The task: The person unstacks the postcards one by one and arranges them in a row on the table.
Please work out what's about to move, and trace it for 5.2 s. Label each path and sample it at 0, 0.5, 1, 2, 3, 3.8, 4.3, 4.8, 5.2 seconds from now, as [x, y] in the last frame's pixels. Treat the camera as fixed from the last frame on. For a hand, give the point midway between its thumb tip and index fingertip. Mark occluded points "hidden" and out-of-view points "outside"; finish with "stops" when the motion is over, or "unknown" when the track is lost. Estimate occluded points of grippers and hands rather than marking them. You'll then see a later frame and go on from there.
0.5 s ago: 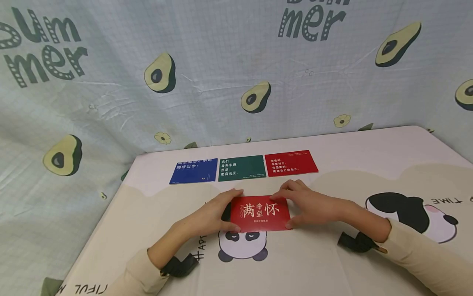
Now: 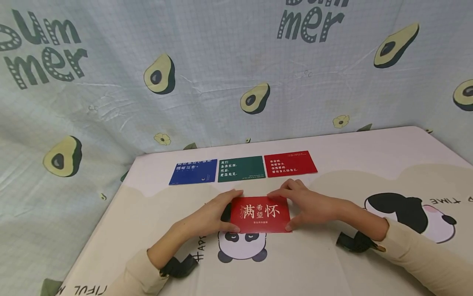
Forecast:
red postcard with large white characters 满怀希望: [260, 215] [260, 214] [261, 211] [284, 181] [319, 163] [338, 159] [343, 159] [341, 160] [339, 161]
left hand: [239, 211] [242, 213] [243, 210] [266, 184] [293, 166] [310, 162] [318, 162] stops
right hand: [273, 213] [273, 213] [273, 212] [295, 184] [330, 166] [350, 162] [353, 162] [350, 163] [348, 163]

